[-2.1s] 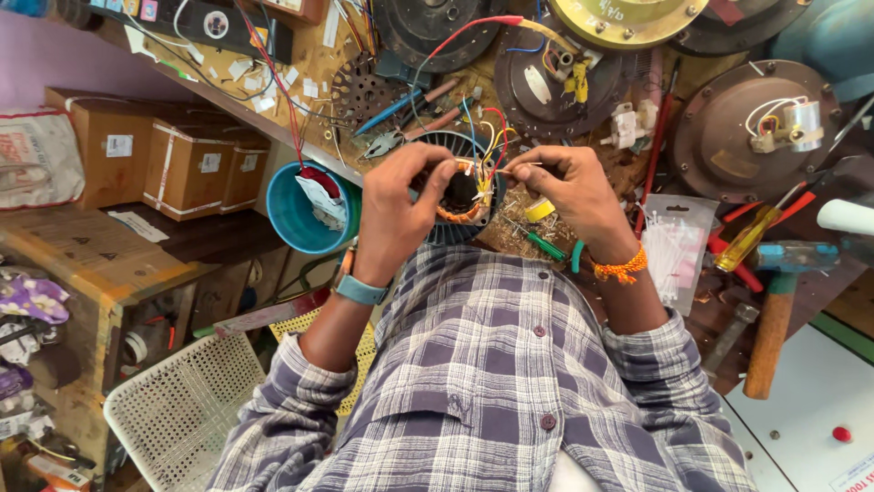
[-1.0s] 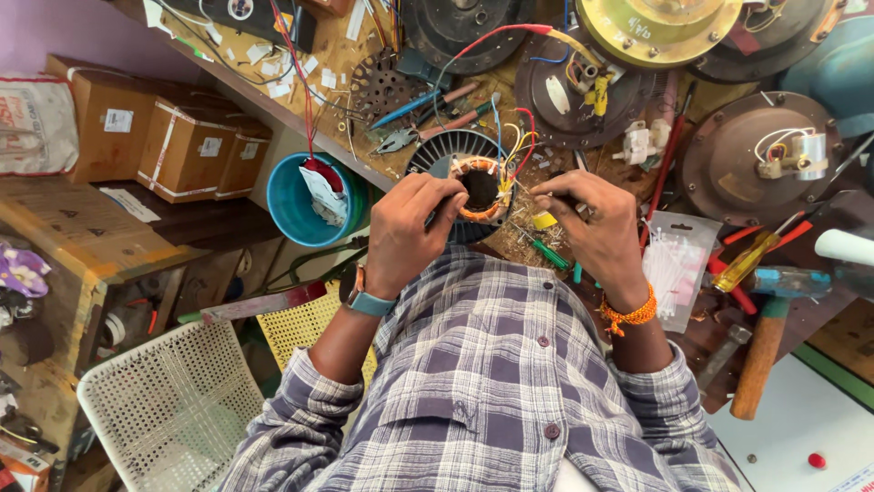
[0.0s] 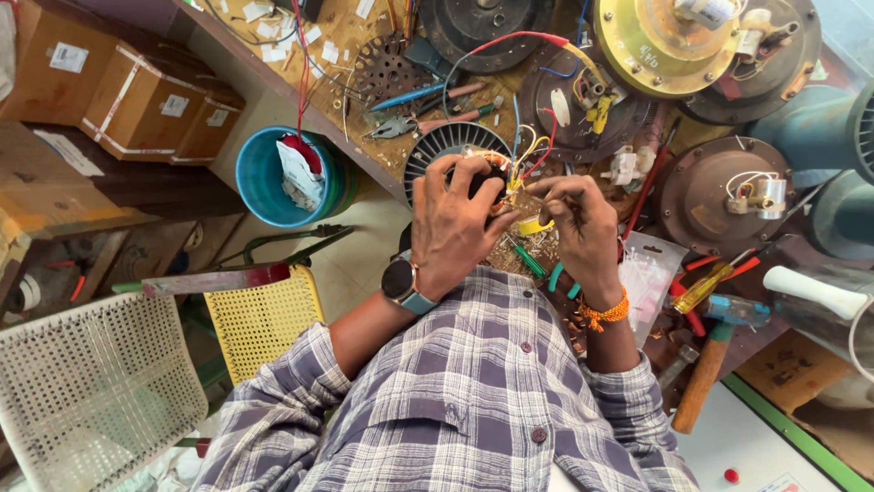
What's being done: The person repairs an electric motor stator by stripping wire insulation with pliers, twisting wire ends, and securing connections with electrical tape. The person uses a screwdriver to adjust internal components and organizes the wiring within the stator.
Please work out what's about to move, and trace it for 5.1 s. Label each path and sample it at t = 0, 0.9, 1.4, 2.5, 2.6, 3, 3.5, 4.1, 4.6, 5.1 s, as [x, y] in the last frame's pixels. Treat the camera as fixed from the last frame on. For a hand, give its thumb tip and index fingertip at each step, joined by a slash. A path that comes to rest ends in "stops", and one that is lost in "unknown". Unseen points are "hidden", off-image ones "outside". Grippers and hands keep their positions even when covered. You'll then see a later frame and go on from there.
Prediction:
copper-wound stator with lead wires: [489, 178] [479, 152] [475, 151] [479, 164] [486, 165] [485, 172] [490, 172] [490, 175] [506, 186] [500, 184]
white cable tie: [523, 187] [510, 196] [471, 184] [483, 196] [488, 198] [485, 213] [483, 212] [498, 197] [516, 202] [496, 226]
left hand: [520, 216]/[500, 185] [475, 199]/[484, 165] [463, 192]/[460, 171] [458, 215]/[476, 184] [464, 217]/[483, 188] [469, 216]/[483, 203] [470, 211]/[484, 198] [493, 198]/[487, 188] [507, 214]/[504, 202] [474, 227]/[495, 199]
right hand: [547, 196]/[551, 198] [531, 212]/[530, 213] [503, 235]/[504, 208] [494, 200]/[502, 195] [496, 203]/[506, 198] [497, 219]/[503, 220] [481, 220]/[499, 209] [526, 199]/[515, 181] [508, 214]/[519, 194] [505, 233]/[515, 232]

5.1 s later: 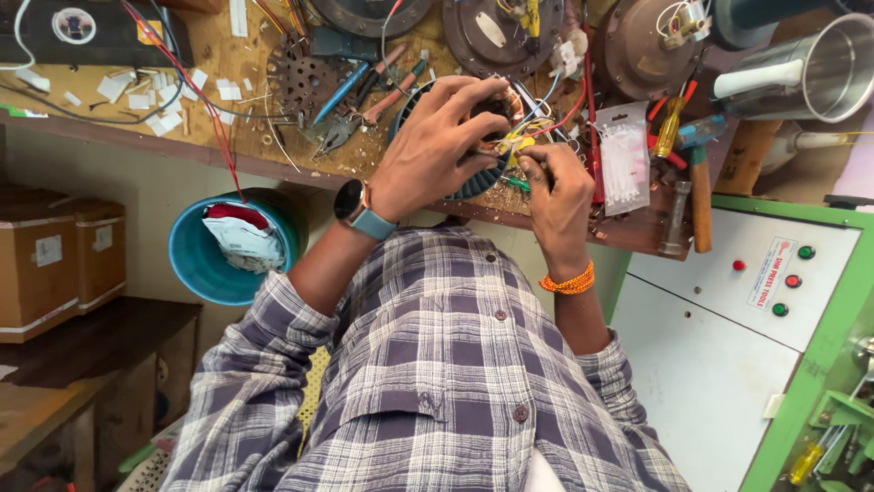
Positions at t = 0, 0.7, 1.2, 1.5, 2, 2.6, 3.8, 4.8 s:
copper-wound stator with lead wires: [498, 112] [503, 122] [486, 121] [482, 127] [479, 129] [488, 119] [474, 122] [475, 121]
white cable tie: [511, 154] [516, 158] [500, 160] [493, 163] [491, 167] [493, 160] [489, 160] [473, 180]
left hand: [491, 166]/[502, 126] [487, 167]/[491, 148] [473, 175]/[489, 152] [471, 179]/[486, 157] [467, 180]/[482, 159] [478, 182]/[477, 142] [469, 173]/[470, 149] [467, 174]/[475, 151]
right hand: [521, 157]/[528, 152] [522, 158]/[524, 165] [514, 165]/[517, 170] [506, 167]/[506, 169] [504, 170]/[505, 168] [502, 171]/[501, 182] [498, 178]/[498, 174] [477, 204]/[479, 198]

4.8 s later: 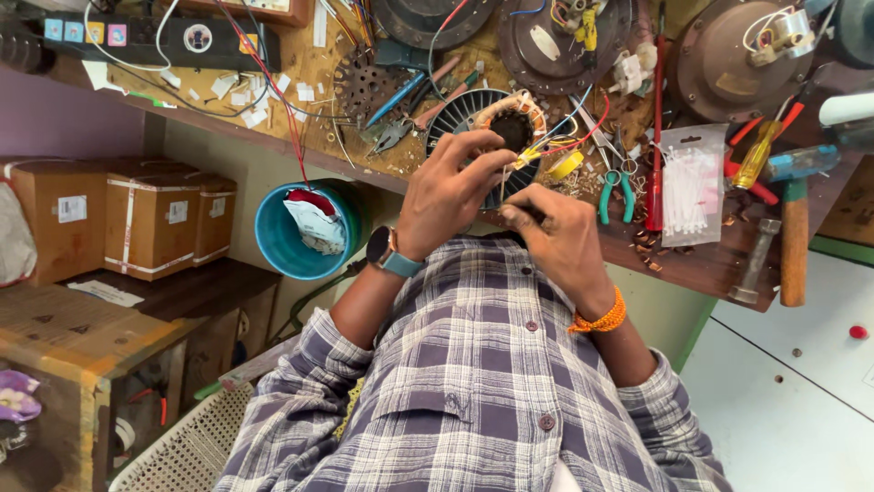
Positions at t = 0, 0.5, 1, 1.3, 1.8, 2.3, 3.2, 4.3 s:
white cable tie: [504, 186] [495, 184] [505, 172] [494, 180] [488, 163] [486, 162] [486, 160] [501, 158]
steel scissors: [602, 141] [602, 141] [600, 134] [612, 153] [634, 190] [525, 194] [524, 188] [520, 171]
left hand: [498, 180]/[506, 157] [483, 179]/[486, 180] [504, 180]/[493, 179] [490, 188]/[481, 178] [479, 181]/[486, 175] [479, 179]/[477, 167] [471, 177]/[475, 167] [485, 172]/[492, 155]
right hand: [506, 210]/[510, 204] [496, 218]/[500, 209] [603, 158]/[615, 137] [606, 154]/[609, 130] [627, 202]/[616, 185] [537, 215]/[518, 198] [544, 207]/[527, 176] [540, 185]/[520, 155]

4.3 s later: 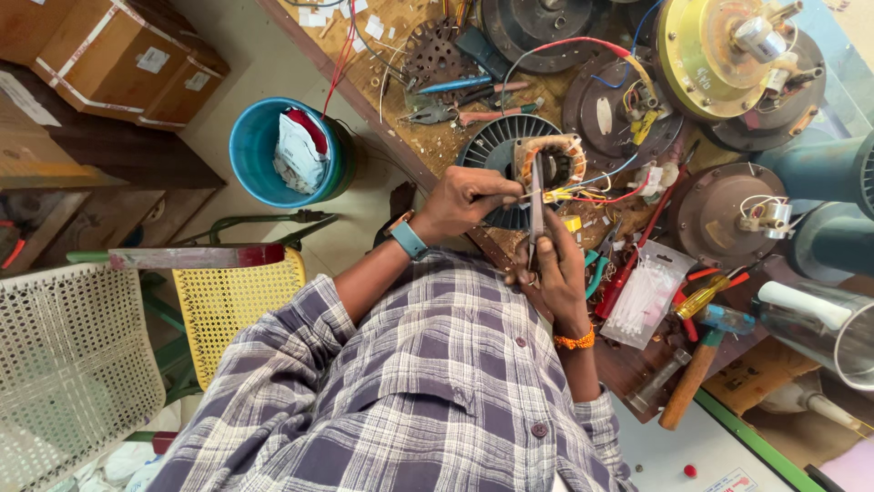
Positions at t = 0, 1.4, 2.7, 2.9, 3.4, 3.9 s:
copper-wound stator with lead wires: [550, 165] [550, 165] [550, 165] [550, 165] [550, 165] [585, 176]
white cable tie: [524, 198] [544, 188] [552, 194] hidden hidden hidden
steel scissors: [537, 219] [571, 236] [563, 257] [603, 281] [564, 253] [682, 289]
left hand: [504, 202]/[519, 191] [539, 185]/[544, 152] [546, 193]/[548, 179] [548, 161]/[547, 152] [593, 100]/[582, 81] [551, 205]/[578, 201]
right hand: [540, 239]/[536, 205] [590, 292]/[584, 246] [590, 301]/[572, 261] [616, 326]/[605, 277] [574, 298]/[577, 257] [656, 327]/[680, 287]

